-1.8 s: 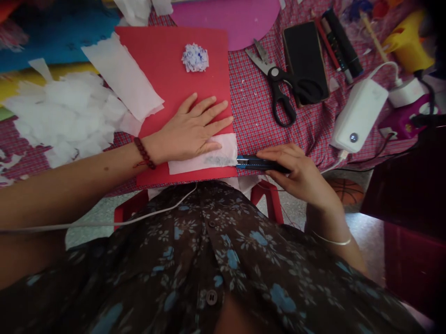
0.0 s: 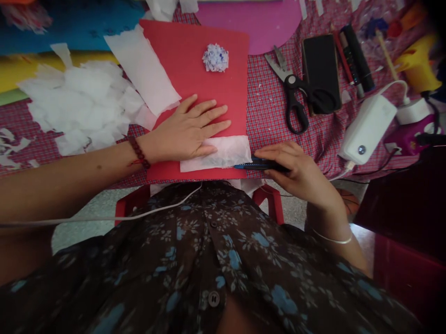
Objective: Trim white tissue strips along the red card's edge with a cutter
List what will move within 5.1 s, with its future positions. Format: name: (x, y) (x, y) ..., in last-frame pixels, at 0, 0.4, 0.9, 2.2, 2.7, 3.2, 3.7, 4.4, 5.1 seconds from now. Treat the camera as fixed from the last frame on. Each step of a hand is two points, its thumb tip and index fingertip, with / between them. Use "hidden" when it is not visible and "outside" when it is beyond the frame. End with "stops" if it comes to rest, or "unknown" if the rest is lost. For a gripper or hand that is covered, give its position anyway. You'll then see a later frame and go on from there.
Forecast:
blue and black utility knife: (251, 165) (240, 169) (244, 171) (234, 176) (220, 171) (224, 184) (272, 141) (265, 136) (266, 134)
white tissue strip: (215, 154) (214, 154) (215, 154) (215, 155) (215, 155) (215, 155) (214, 154) (217, 154) (250, 26)
left hand: (215, 146)/(228, 124) (216, 147)/(230, 125) (218, 147)/(230, 124) (221, 149)/(233, 125) (217, 146)/(229, 125) (216, 149)/(228, 130) (195, 128)/(200, 124) (200, 156)/(190, 151) outside
right hand: (266, 169)/(249, 158) (256, 173)/(239, 163) (261, 176)/(248, 165) (251, 182)/(239, 171) (239, 174)/(229, 167) (243, 192)/(231, 179) (278, 161)/(279, 145) (273, 156)/(271, 140) (272, 154)/(270, 139)

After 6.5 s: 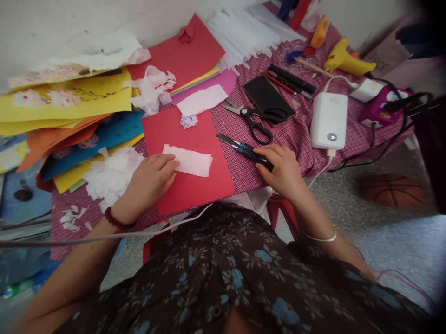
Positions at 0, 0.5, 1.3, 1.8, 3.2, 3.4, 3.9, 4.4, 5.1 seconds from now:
blue and black utility knife: (245, 150) (253, 162) (259, 178) (259, 178) (250, 193) (249, 188) (248, 172) (257, 177) (248, 171)
white tissue strip: (187, 161) (198, 183) (201, 186) (203, 193) (202, 199) (202, 194) (204, 183) stops
left hand: (174, 171)/(180, 168) (188, 198)/(184, 203) (206, 178)/(204, 184) (205, 188)/(212, 185) (217, 180)/(217, 185) (216, 175)/(217, 178) (223, 160)/(224, 150) (230, 163)/(235, 144) (232, 164)/(234, 145)
right hand: (258, 162)/(251, 151) (267, 171)/(257, 159) (280, 184)/(264, 174) (279, 185)/(262, 175) (263, 195)/(249, 191) (265, 189)/(250, 185) (266, 172)/(248, 168) (273, 179)/(256, 174) (261, 172)/(244, 170)

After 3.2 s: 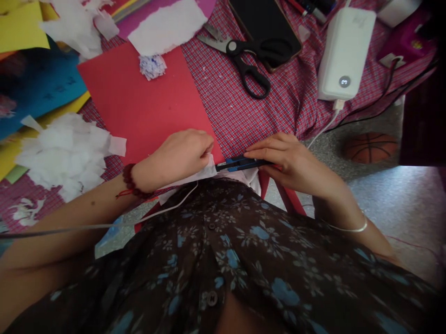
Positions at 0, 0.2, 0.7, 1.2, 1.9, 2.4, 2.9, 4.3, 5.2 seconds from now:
blue and black utility knife: (241, 163) (240, 157) (238, 138) (249, 143) (238, 137) (235, 150) (236, 153) (219, 158) (219, 151)
white tissue strip: (187, 175) (187, 170) (186, 156) (188, 160) (190, 159) (190, 160) (182, 155) stops
left hand: (201, 151)/(202, 158) (200, 146)/(201, 149) (206, 124)/(207, 111) (216, 129)/(221, 103) (218, 129)/(220, 104) (223, 134)/(222, 104) (178, 121)/(185, 96) (186, 145)/(194, 123) (189, 143)/(191, 122)
right hand: (256, 164)/(240, 161) (259, 157)/(241, 153) (259, 137)/(238, 134) (268, 143)/(248, 139) (254, 137)/(233, 135) (254, 151)/(233, 148) (257, 153)/(237, 149) (239, 158)/(219, 155) (237, 148)/(214, 147)

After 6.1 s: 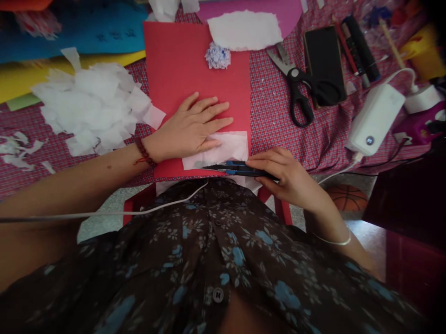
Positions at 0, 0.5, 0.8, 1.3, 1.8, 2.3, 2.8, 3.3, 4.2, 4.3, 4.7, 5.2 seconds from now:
blue and black utility knife: (238, 169) (233, 162) (225, 163) (223, 176) (276, 138) (267, 134) (275, 131) (285, 135) stops
white tissue strip: (215, 151) (215, 150) (214, 150) (215, 150) (222, 144) (222, 144) (222, 144) (214, 136) (211, 140) (212, 145) (211, 156) (215, 156)
thin translucent tissue piece: hidden hidden hidden hidden hidden (176, 66) (159, 37) stops
left hand: (220, 139)/(230, 122) (219, 143)/(231, 122) (223, 143)/(229, 126) (219, 142)/(230, 126) (217, 136)/(226, 121) (185, 47)/(183, 52) (206, 121)/(201, 116) (199, 141)/(199, 144) (206, 156)/(203, 141) (203, 160)/(203, 148) (185, 171)/(192, 169) (187, 166)/(185, 172)
right hand: (255, 175)/(241, 166) (251, 166)/(234, 160) (243, 167)/(226, 159) (241, 187)/(227, 175) (283, 162)/(283, 142) (276, 153)/(274, 136) (283, 150)/(281, 134) (228, 151)/(215, 137) (234, 137)/(227, 142) (235, 145)/(228, 150) (242, 151)/(234, 155) (245, 152)/(248, 162)

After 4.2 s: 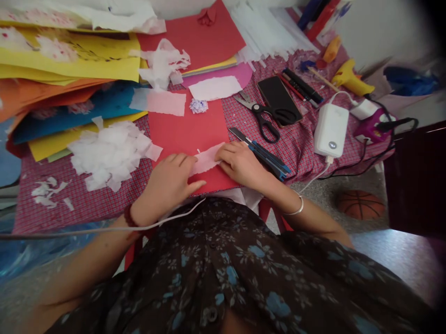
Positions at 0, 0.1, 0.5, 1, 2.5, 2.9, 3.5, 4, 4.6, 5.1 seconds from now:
white tissue strip: (200, 163) (201, 167) (202, 176) (205, 176) (210, 171) (207, 175) stops
left hand: (199, 177)/(195, 166) (196, 181)/(196, 171) (181, 193)/(188, 190) (183, 187)/(182, 193) (191, 184)/(209, 177) (187, 204)/(188, 187) (174, 199)/(178, 193) (197, 177)/(198, 167) (196, 176)/(196, 178) (195, 177)/(197, 181)
right hand: (220, 159)/(216, 164) (221, 165)/(217, 170) (228, 169)/(223, 173) (231, 169)/(236, 178) (216, 197)/(209, 174) (217, 205)/(207, 180) (234, 195)/(230, 171) (247, 173)/(239, 168) (232, 182)/(224, 181) (234, 180)/(226, 178)

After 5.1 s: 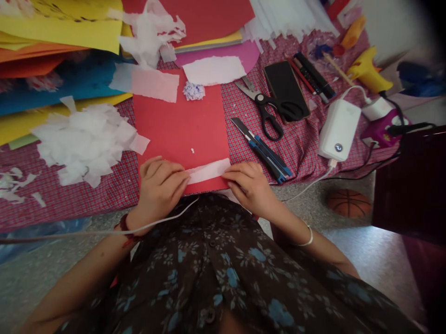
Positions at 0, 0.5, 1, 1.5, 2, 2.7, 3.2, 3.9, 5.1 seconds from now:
blue and black utility knife: (261, 149) (261, 149) (261, 149) (260, 148) (246, 163) (248, 171) (251, 180) (252, 183) (244, 190)
left hand: (186, 175)/(188, 180) (181, 185)/(189, 189) (208, 178)/(207, 175) (208, 175)/(203, 182) (214, 174)/(206, 183) (217, 184)/(224, 165) (211, 189)/(222, 168) (225, 164)/(236, 145) (224, 164)/(237, 144)
right hand: (228, 180)/(220, 177) (223, 175)/(211, 161) (226, 170)/(219, 163) (266, 163)/(265, 150) (264, 164)/(251, 154) (264, 173)/(251, 164) (266, 186)/(255, 176) (268, 189)/(257, 177) (261, 199)/(252, 186)

